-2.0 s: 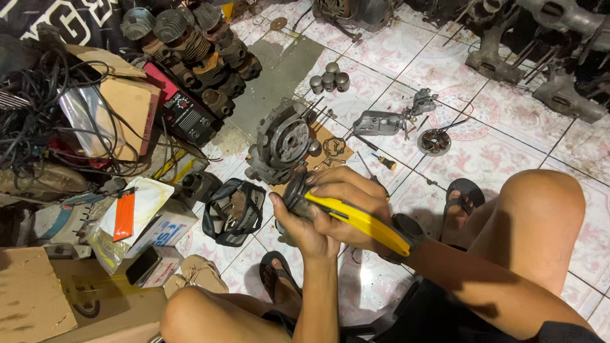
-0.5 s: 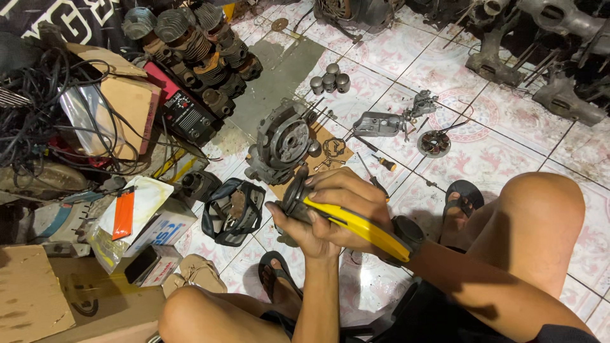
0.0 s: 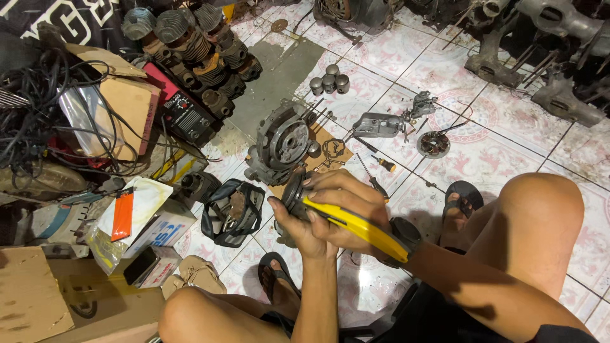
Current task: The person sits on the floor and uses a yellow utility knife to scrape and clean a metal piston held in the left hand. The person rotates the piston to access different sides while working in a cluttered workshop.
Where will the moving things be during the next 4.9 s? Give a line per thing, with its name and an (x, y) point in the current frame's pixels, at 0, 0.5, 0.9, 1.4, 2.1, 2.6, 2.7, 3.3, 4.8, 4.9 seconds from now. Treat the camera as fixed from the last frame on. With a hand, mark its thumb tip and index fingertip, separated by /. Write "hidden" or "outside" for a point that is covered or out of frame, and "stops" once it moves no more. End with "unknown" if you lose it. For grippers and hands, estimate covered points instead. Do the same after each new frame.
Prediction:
left hand: (269, 201)/(301, 169) (270, 200)/(301, 169) (270, 202)/(300, 170) (270, 203)/(301, 170) (269, 201)/(300, 172) (278, 201)/(303, 178) (279, 202)/(302, 178) (294, 199)/(305, 175) (306, 205)/(308, 172) (281, 198)/(313, 170)

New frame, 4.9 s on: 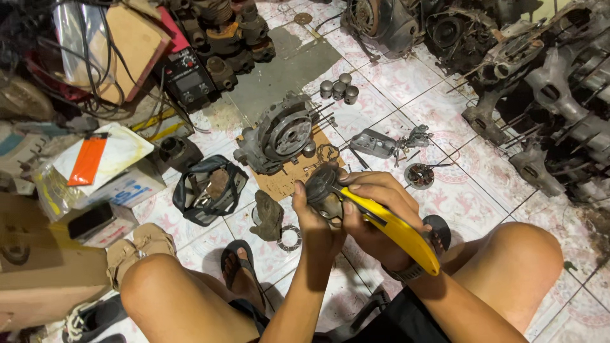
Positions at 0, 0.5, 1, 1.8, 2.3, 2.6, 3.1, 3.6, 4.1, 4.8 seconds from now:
yellow utility knife: (393, 227) (378, 220) (391, 218) (405, 232) (403, 240) (406, 237) (407, 235) (409, 230) (404, 235) (401, 241)
metal piston: (324, 191) (311, 187) (314, 190) (317, 194) (316, 196) (315, 198) (317, 199) (321, 198) stops
left hand: (298, 185)/(334, 166) (291, 183)/(320, 165) (291, 185)/(316, 164) (290, 187)/(322, 167) (296, 187)/(325, 169) (290, 189)/(324, 171) (289, 191)/(327, 171) (298, 186)/(330, 168) (291, 186)/(324, 169) (293, 185)/(325, 168)
right hand: (347, 197)/(352, 192) (331, 199)/(336, 191) (349, 196)/(353, 190) (359, 206)/(363, 196) (356, 215)/(360, 203) (358, 212)/(362, 200) (357, 212)/(363, 201) (360, 206)/(365, 193) (355, 210)/(361, 196) (351, 215)/(357, 204)

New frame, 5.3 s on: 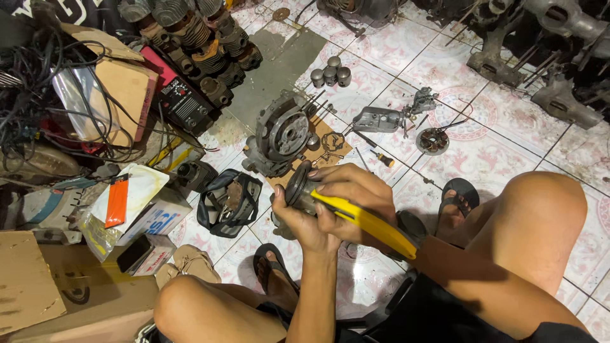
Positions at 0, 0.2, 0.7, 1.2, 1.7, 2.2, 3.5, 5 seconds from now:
yellow utility knife: (367, 221) (366, 218) (362, 223) (362, 219) (369, 215) (365, 221) (377, 197) (375, 202)
right hand: (316, 205)/(318, 193) (315, 202)/(317, 190) (310, 207)/(311, 196) (312, 207)/(312, 194) (319, 200)/(321, 192) (315, 206)/(316, 196) (321, 187)/(326, 180) (318, 190)/(323, 183)

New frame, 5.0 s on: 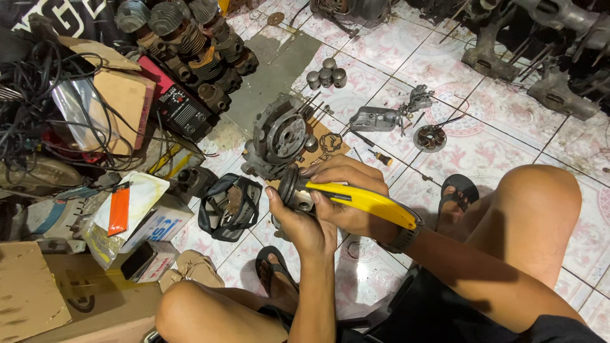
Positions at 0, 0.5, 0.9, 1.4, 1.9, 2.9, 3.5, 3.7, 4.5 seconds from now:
left hand: (271, 180)/(290, 163) (272, 191)/(295, 167) (268, 190)/(292, 166) (270, 191)/(293, 167) (266, 193)/(296, 164) (267, 194)/(295, 166) (266, 192)/(294, 166) (268, 192)/(295, 165) (270, 195)/(294, 169)

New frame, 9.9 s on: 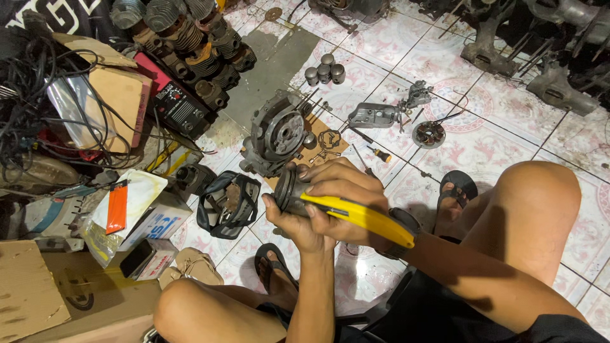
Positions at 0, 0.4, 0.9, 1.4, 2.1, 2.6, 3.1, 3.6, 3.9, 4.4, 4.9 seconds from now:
yellow utility knife: (360, 216) (363, 213) (359, 214) (358, 217) (365, 204) (367, 201) (365, 204) (363, 210) (365, 208) (364, 214) (359, 219)
right hand: (304, 205)/(307, 194) (307, 203)/(310, 191) (306, 207)/(309, 193) (303, 207)/(305, 196) (308, 192)/(313, 183) (312, 190)/(315, 183) (310, 195)/(312, 185) (308, 203)/(312, 192) (309, 199)/(313, 188) (309, 203)/(314, 192) (304, 207)/(306, 195)

